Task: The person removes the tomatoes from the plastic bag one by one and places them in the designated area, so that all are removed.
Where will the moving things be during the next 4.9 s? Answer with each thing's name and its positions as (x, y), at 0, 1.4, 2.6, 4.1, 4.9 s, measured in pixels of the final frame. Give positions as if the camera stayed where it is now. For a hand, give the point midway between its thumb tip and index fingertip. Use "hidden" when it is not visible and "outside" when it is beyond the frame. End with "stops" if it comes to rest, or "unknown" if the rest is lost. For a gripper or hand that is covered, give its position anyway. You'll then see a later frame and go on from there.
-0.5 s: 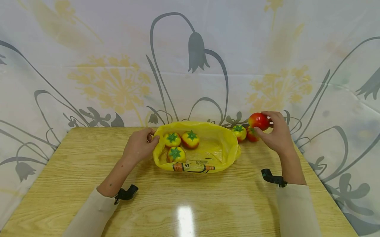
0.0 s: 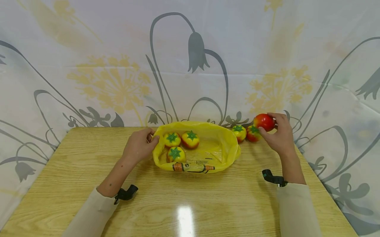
red tomato: (264, 122) (274, 133) (271, 133) hidden (271, 134)
right hand: (264, 121) (273, 130) (273, 129) (246, 119) (219, 129)

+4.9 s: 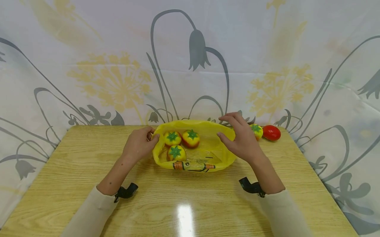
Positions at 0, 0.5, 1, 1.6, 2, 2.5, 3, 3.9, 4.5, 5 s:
yellow-red tomato with green stem: (176, 153) (176, 153) (176, 153) (176, 153) (175, 156) (176, 154) (179, 149) (196, 138) (212, 136) (224, 135)
right hand: (219, 127) (199, 138) (184, 147) (176, 155) (174, 156) (175, 155) (178, 150) (195, 139) (211, 137) (224, 137)

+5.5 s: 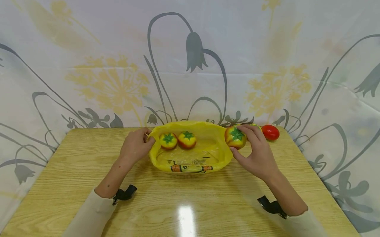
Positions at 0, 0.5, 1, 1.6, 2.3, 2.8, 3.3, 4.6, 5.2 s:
yellow-red tomato with green stem: (236, 137) (244, 135) (245, 142) (243, 146) stops
right hand: (236, 139) (245, 135) (245, 141) (243, 146) (242, 147) (241, 146) (243, 145) (222, 137) (207, 139)

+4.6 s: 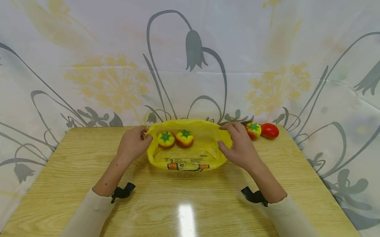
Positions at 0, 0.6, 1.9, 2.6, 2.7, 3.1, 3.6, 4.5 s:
right hand: (221, 136) (207, 137) (187, 139) (187, 140) (186, 142) (184, 143) stops

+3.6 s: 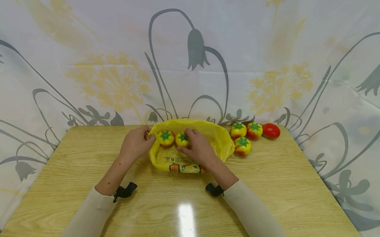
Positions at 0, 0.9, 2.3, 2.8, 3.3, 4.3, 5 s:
yellow-red tomato with green stem: (183, 140) (185, 141) (195, 140) (207, 139) (216, 136) (242, 134) (257, 133)
right hand: (183, 143) (185, 142) (195, 140) (207, 139) (216, 137) (243, 135) (257, 132)

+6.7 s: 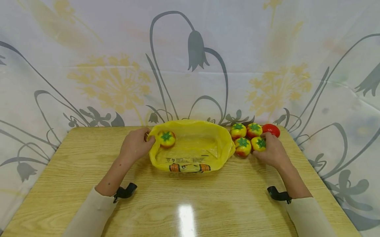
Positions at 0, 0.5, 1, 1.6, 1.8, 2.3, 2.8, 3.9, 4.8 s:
right hand: (258, 144) (258, 144) (259, 142) (255, 136) (248, 135) (227, 134) (208, 137) (178, 141) (166, 138)

